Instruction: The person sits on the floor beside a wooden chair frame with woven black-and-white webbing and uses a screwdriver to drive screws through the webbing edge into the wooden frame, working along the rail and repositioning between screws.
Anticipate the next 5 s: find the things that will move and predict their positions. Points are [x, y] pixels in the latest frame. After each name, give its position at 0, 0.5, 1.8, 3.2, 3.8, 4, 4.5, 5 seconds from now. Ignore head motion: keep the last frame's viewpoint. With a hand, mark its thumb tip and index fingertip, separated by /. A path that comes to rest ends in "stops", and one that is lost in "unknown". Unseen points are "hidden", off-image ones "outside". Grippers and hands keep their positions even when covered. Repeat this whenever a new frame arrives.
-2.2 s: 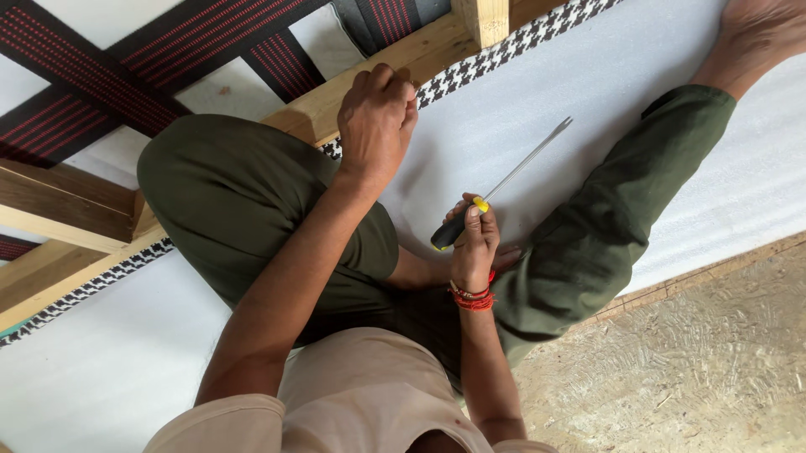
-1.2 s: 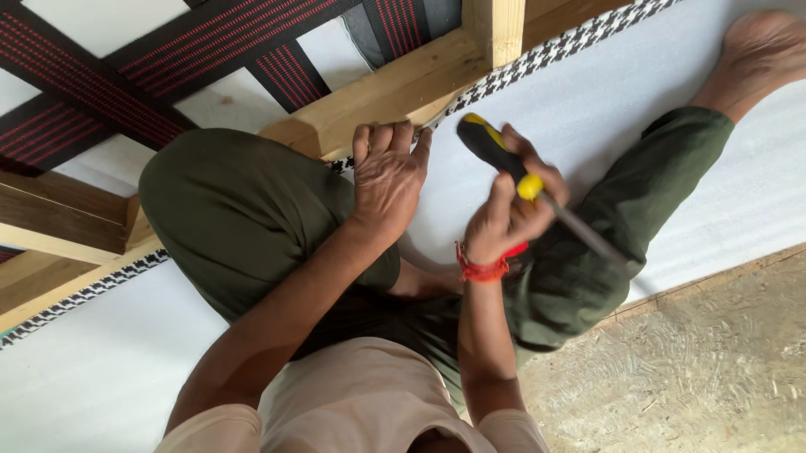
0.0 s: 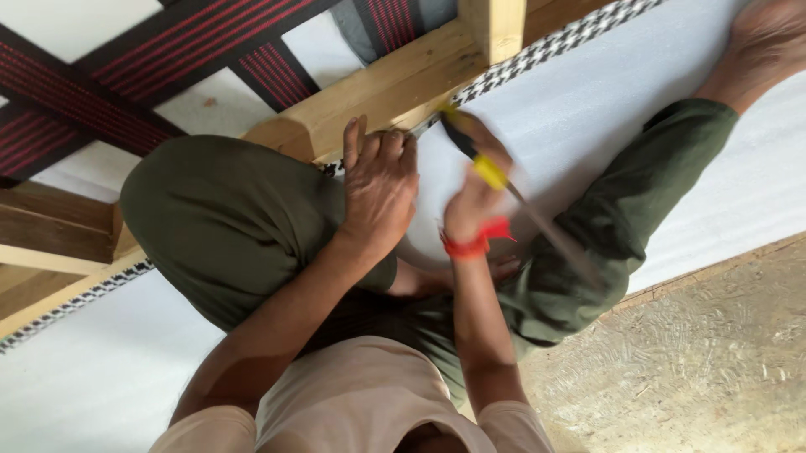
yellow and black screwdriver: [506, 184] [482, 197] [437, 194] [439, 178] [435, 174] [439, 176] [445, 174] [445, 184]
left hand: [406, 170]/[410, 134] [446, 100]/[435, 93] [442, 88]/[444, 77] [441, 89]/[444, 82] [455, 147]/[425, 147] [453, 135]/[437, 143] [458, 132]/[452, 137] [466, 139]/[454, 147]
right hand: [484, 168]/[513, 151] [468, 217]/[465, 198] [441, 229]/[441, 204] [444, 203]/[432, 186] [440, 202]/[429, 186] [436, 202]/[431, 186] [430, 201]/[444, 198] [451, 210]/[440, 204]

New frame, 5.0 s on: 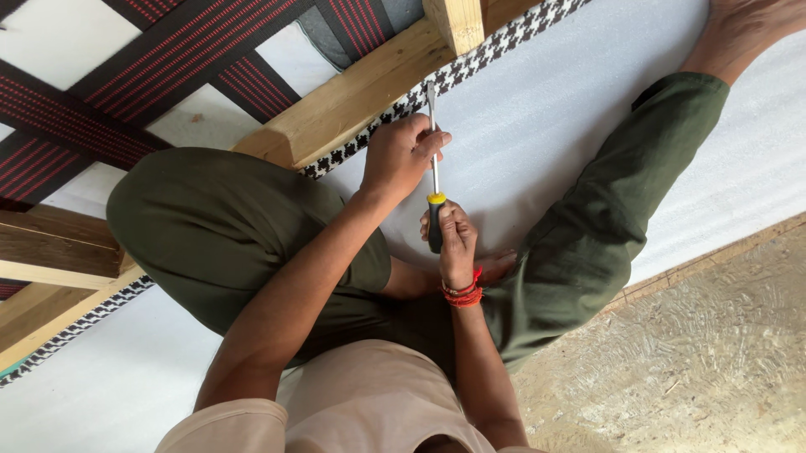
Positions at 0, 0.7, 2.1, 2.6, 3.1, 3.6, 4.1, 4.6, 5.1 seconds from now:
yellow and black screwdriver: [435, 181] [484, 181] [522, 136] [552, 183] [531, 152] [460, 178] [453, 179] [458, 177] [462, 180]
left hand: [449, 134]/[438, 143] [425, 92]/[419, 91] [417, 147]/[430, 112] [426, 150]/[429, 114] [420, 101]/[411, 100] [441, 82]/[428, 69] [444, 67]/[436, 63] [448, 79]/[442, 70] [440, 113]/[429, 97]
right hand: [443, 207]/[433, 202] [471, 210]/[460, 196] [491, 111]/[511, 99] [483, 132]/[506, 125] [515, 179]/[518, 166] [451, 217]/[466, 192] [452, 218]/[463, 192] [459, 214]/[468, 189] [463, 213]/[469, 191]

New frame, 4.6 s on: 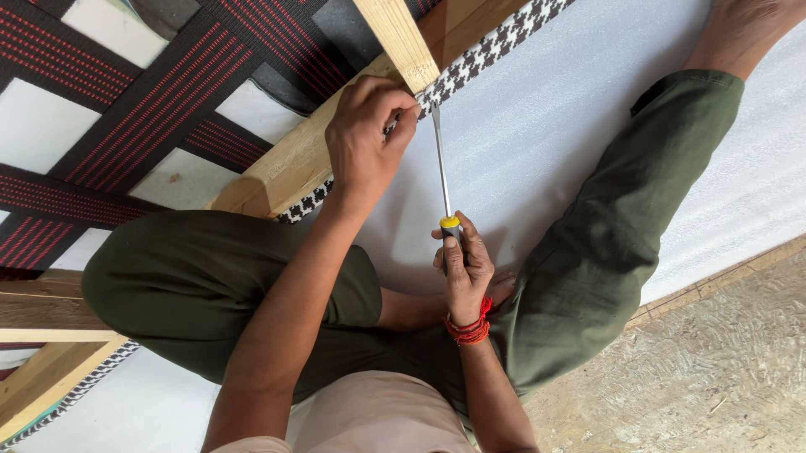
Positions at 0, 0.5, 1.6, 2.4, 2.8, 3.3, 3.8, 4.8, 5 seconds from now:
yellow and black screwdriver: [447, 201] [452, 203] [451, 200] [443, 203] [453, 197] [445, 208] [448, 196] [489, 181] [505, 172]
left hand: [416, 110]/[407, 103] [416, 143]/[401, 129] [457, 143]/[390, 74] [455, 138]/[394, 81] [455, 139]/[392, 78] [452, 143]/[394, 80] [451, 141]/[393, 74] [465, 133]/[397, 78] [464, 127]/[397, 77]
right hand: [450, 239]/[460, 212] [455, 238]/[461, 214] [454, 239]/[465, 210] [459, 238]/[450, 214] [454, 234]/[465, 207] [452, 243]/[445, 219] [446, 231]/[456, 205] [492, 208]/[503, 185] [510, 199]/[514, 172]

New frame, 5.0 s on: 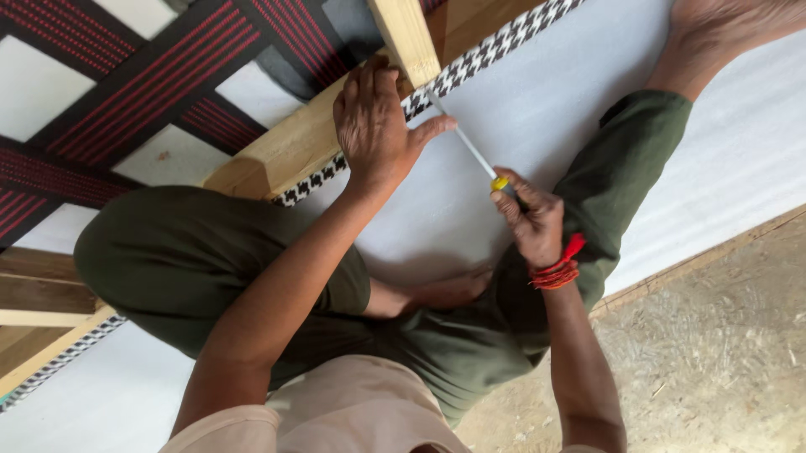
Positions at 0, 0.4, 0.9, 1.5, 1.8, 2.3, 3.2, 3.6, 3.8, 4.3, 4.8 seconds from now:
yellow and black screwdriver: [489, 170] [462, 173] [472, 176] [480, 164] [467, 175] [482, 148] [478, 151] [463, 182] [459, 184] [456, 184] [465, 159]
left hand: [454, 125]/[394, 72] [451, 126]/[392, 72] [455, 134]/[395, 74] [456, 127]/[396, 75] [453, 127]/[394, 73] [455, 118]/[400, 77] [450, 121]/[398, 76] [447, 120]/[397, 70] [453, 138]/[420, 131] [454, 139]/[459, 147] [457, 129]/[467, 129]
right hand: [493, 195]/[497, 170] [468, 197]/[457, 182] [479, 200]/[469, 182] [476, 182]/[494, 158] [487, 189]/[463, 180] [471, 161]/[492, 147] [480, 159]/[487, 146] [473, 205]/[455, 182] [464, 208]/[454, 179] [458, 216]/[451, 187] [466, 178]/[478, 157]

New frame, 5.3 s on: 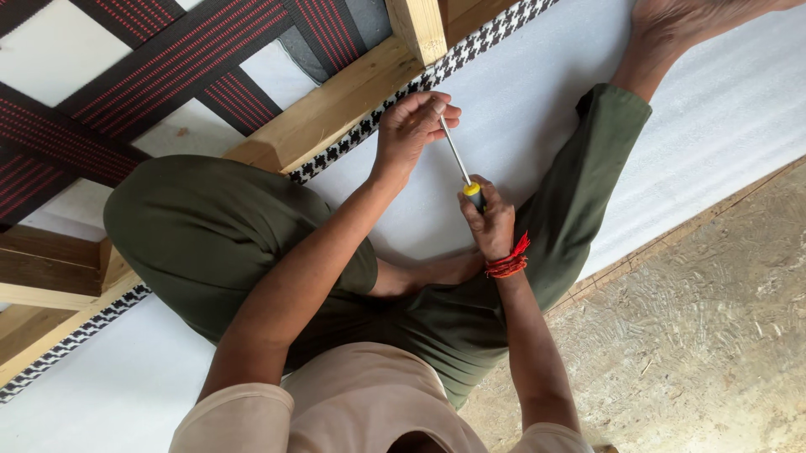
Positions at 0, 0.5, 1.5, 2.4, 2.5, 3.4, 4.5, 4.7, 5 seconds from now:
yellow and black screwdriver: [465, 175] [429, 208] [447, 154] [445, 169] [454, 171] [469, 172] stops
left hand: [439, 104]/[445, 98] [548, 257]/[553, 255] [413, 95]/[404, 79] [456, 108]/[390, 59] [459, 107]/[393, 61] [462, 110]/[395, 66] stops
right hand: [461, 196]/[470, 180] [419, 243]/[426, 229] [440, 195]/[454, 170] [452, 199]/[454, 177] [461, 201]/[462, 180] [485, 195]/[476, 177] [475, 199]/[474, 175] [473, 199]/[475, 183] [486, 189]/[459, 191]

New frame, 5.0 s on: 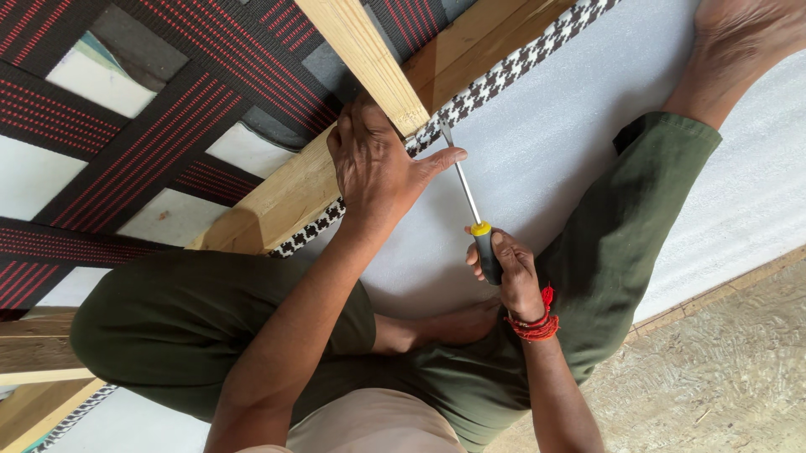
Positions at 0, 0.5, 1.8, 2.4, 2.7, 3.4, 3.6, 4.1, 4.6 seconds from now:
yellow and black screwdriver: [475, 211] [478, 214] [493, 199] [485, 203] [483, 203] [493, 176] [496, 174] [477, 193] [456, 207]
left hand: [463, 157]/[379, 106] [461, 158]/[381, 106] [466, 150]/[383, 108] [467, 153]/[383, 103] [467, 152]/[381, 103] [470, 137]/[386, 97] [469, 134]/[388, 96] [466, 136]/[390, 97] [459, 138]/[395, 93]
right hand: [500, 234]/[470, 232] [499, 239]/[477, 226] [498, 224]/[500, 203] [503, 229]/[487, 208] [497, 226]/[484, 209] [485, 195]/[505, 177] [489, 194]/[511, 173] [493, 204]/[462, 212] [473, 218]/[439, 235]

